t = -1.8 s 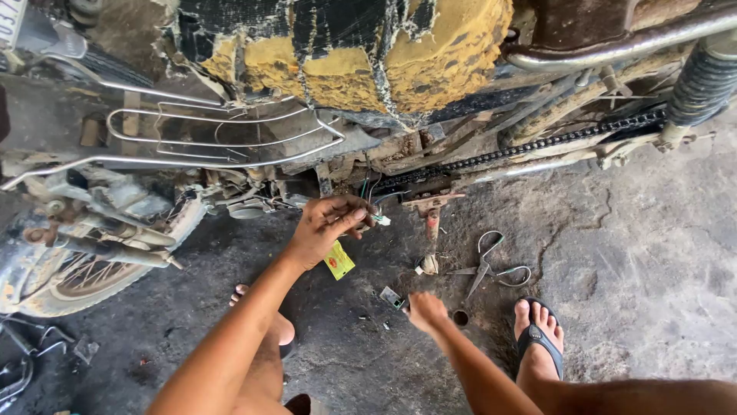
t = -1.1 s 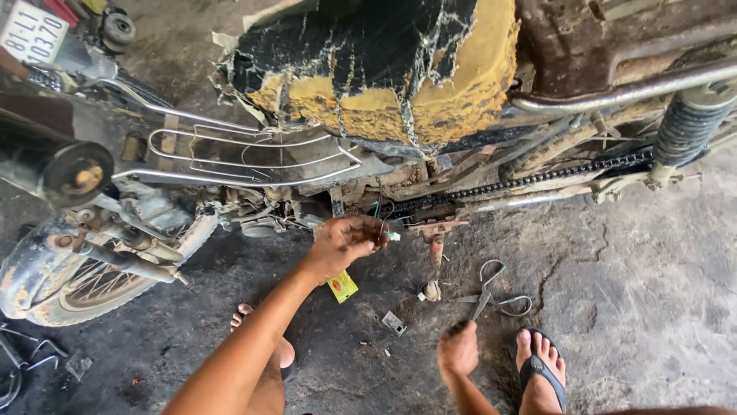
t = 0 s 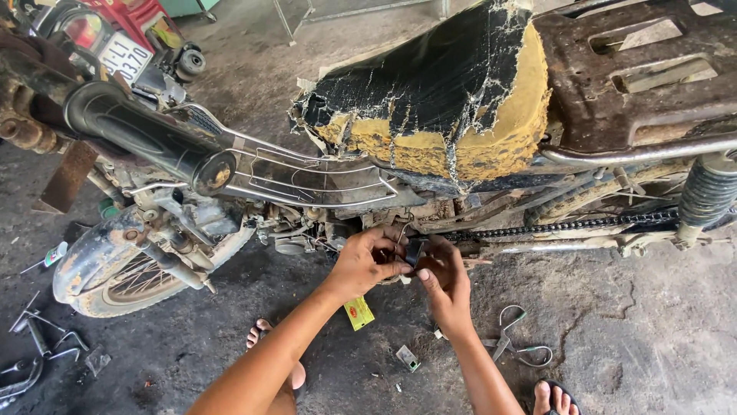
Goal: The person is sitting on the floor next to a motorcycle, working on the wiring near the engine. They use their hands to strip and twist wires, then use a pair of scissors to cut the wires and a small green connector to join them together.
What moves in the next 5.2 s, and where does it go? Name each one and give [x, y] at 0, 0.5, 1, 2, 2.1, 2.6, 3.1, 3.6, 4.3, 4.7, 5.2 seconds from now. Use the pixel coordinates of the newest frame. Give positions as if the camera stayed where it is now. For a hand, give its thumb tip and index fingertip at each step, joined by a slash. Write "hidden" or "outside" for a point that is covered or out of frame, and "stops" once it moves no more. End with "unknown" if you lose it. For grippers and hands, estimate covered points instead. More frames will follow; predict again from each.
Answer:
black electrical tape roll: [415, 251] [419, 252] [424, 258] [430, 264] [426, 264] [420, 266] [420, 278] [413, 262] [412, 257] [414, 279] [414, 282]
left hand: [410, 273]/[405, 245] [409, 266]/[409, 243] [409, 260]/[407, 249] [396, 265]/[401, 239] [396, 266]/[399, 241] [398, 264]/[402, 257] [404, 269]/[407, 264] [415, 286]/[412, 247] [411, 268]/[409, 252] [410, 267]/[405, 260] [405, 268]/[401, 260]
right hand: [420, 270]/[428, 245] [413, 271]/[432, 230] [416, 274]/[420, 237] [434, 269]/[433, 251] [426, 270]/[427, 254] [417, 280]/[416, 265] stops

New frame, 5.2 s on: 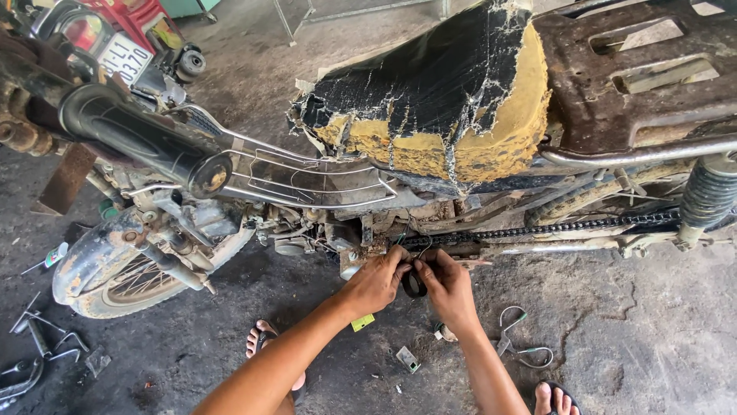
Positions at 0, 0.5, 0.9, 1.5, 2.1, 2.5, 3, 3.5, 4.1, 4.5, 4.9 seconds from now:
black electrical tape roll: [413, 284] [412, 280] [405, 262] [421, 280] [418, 266] [406, 251] [414, 262] [412, 269] [417, 272] [407, 266] [413, 259]
left hand: [404, 269]/[401, 261] [413, 287]/[413, 272] [398, 259]/[397, 239] [412, 273]/[409, 271] [405, 262]/[406, 256] [406, 272]/[386, 243] [400, 265]/[404, 258] [402, 260]/[400, 255] [402, 279]/[392, 223] [394, 271]/[387, 224] [407, 277]/[398, 222]
right hand: [419, 263]/[418, 264] [420, 266]/[420, 262] [420, 265]/[422, 265] [417, 264]/[419, 265] [420, 259]/[421, 259] [416, 260]/[425, 258] [413, 272]/[415, 270] [406, 276]/[408, 269] [410, 268]/[417, 267] [416, 271]/[423, 261] [409, 269]/[418, 262]

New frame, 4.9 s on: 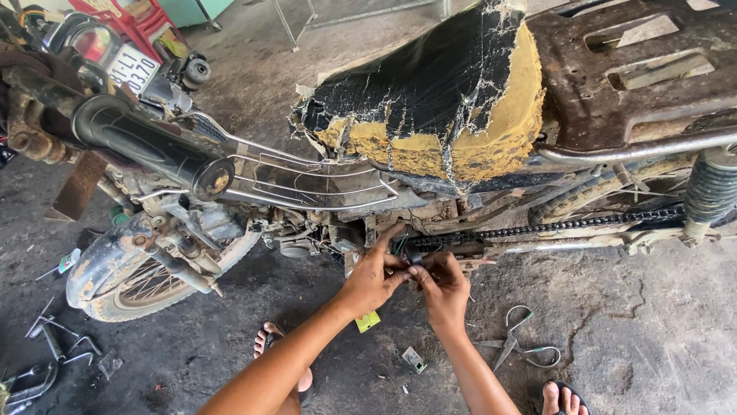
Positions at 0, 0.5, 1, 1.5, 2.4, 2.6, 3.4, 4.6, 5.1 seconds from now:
black electrical tape roll: [415, 261] [414, 256] [419, 264] [416, 270] [416, 325] [427, 293] [441, 282] [428, 269] [425, 266]
left hand: [409, 278]/[399, 223] [403, 265]/[406, 240] [404, 266]/[402, 260] [402, 274]/[403, 261] [396, 257]/[390, 259] [399, 262]/[393, 259] [413, 274]/[416, 263] [410, 262]/[411, 257] [413, 265]/[415, 255]
right hand: [411, 270]/[420, 263] [417, 269]/[421, 242] [413, 274]/[412, 259] [410, 276]/[417, 280] [415, 323]/[411, 320] [434, 280]/[434, 269] [425, 269]/[423, 263] [434, 273]/[435, 271] [434, 268]/[432, 263]

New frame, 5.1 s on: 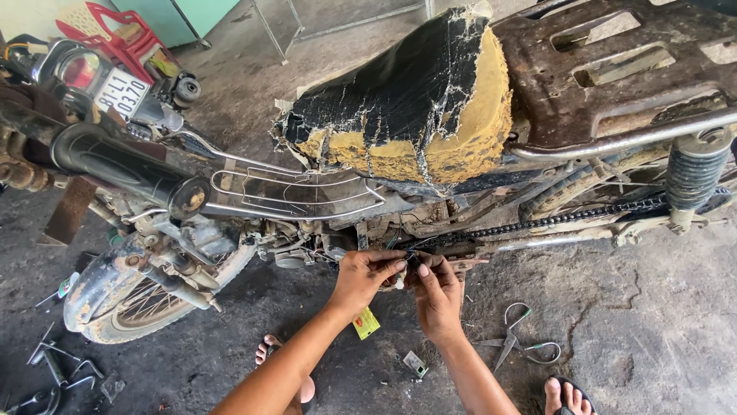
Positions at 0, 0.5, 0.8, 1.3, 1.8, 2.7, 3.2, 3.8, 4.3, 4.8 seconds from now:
left hand: [403, 266]/[405, 256] [400, 263]/[400, 253] [407, 273]/[401, 258] [397, 259]/[397, 243] [407, 269]/[405, 263] [397, 272]/[391, 231] [404, 262]/[402, 237] [406, 275]/[407, 267] stops
right hand: [424, 268]/[422, 263] [422, 272]/[418, 257] [422, 269]/[419, 262] [412, 271]/[408, 259] [414, 276]/[412, 258] [417, 270]/[412, 268] [408, 278]/[408, 263] [417, 276]/[415, 267] [411, 276]/[409, 273] [415, 279]/[416, 280]

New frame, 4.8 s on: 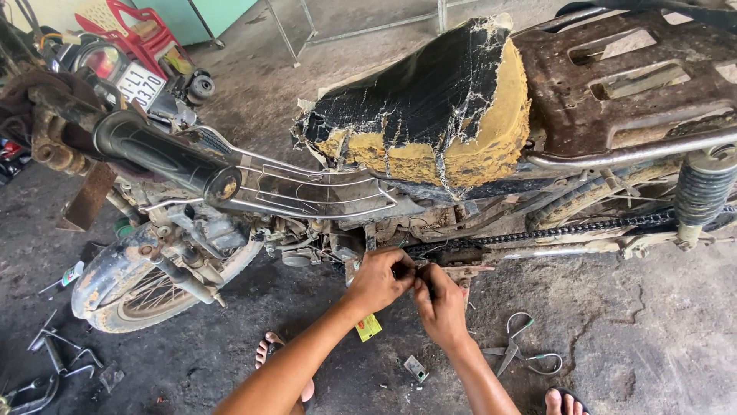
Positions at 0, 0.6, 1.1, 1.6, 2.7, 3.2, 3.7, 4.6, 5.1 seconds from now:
black electrical tape roll: [423, 278] [416, 306] [431, 324] [447, 344] stops
white plug with green and blue wires: hidden [412, 280] [412, 276] [422, 277] [417, 270] [438, 269] [424, 279] [413, 273] [409, 270]
small grey module with green socket: [416, 369] [416, 369] [416, 369] [416, 369] [416, 369] [416, 369] [416, 369] [408, 362] [436, 295]
left hand: [412, 280]/[410, 271] [408, 276]/[409, 272] [411, 293]/[410, 287] [421, 307]/[425, 300] [411, 266]/[405, 268] [408, 252]/[415, 257] [397, 276]/[398, 258] [408, 272]/[415, 267] [402, 266]/[404, 265]
right hand: [423, 284]/[423, 285] [404, 306]/[407, 311] [427, 349]/[442, 336] [431, 277]/[428, 268] [448, 270]/[450, 267] [445, 268]/[426, 272] [429, 277]/[426, 276] [409, 371]/[412, 348] [453, 279]/[430, 287]

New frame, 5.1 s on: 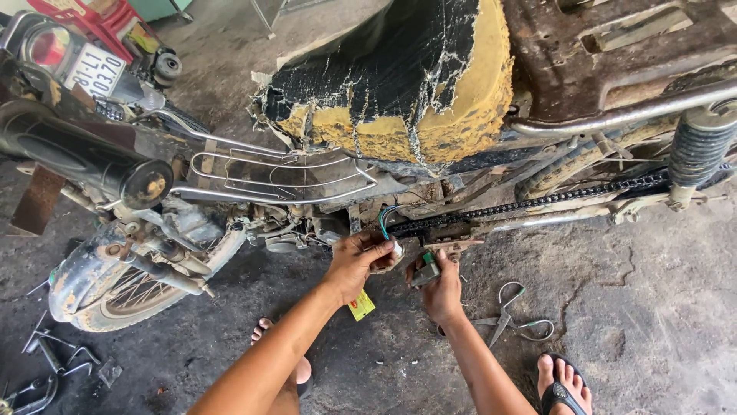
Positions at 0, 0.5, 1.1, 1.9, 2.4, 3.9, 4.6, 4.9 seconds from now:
white plug with green and blue wires: [396, 248] [404, 250] [406, 249] [410, 243] [410, 242] [416, 240] [412, 239] [410, 237]
small grey module with green socket: [426, 271] [414, 265] [416, 268] [422, 265] [420, 264] [423, 254] [418, 249] [415, 248]
left hand: [389, 245]/[391, 243] [396, 249]/[397, 245] [398, 250]/[400, 246] [407, 248]/[404, 246] [405, 249]/[399, 247] [416, 249]/[413, 243] [410, 247]/[407, 239] [404, 244]/[402, 238]
right hand: [443, 253]/[420, 263] [431, 251]/[412, 253] [438, 243]/[414, 255] [444, 242]/[427, 246] [438, 242]/[421, 247] [441, 238]/[426, 252] [435, 234]/[418, 242] [430, 232]/[415, 244]

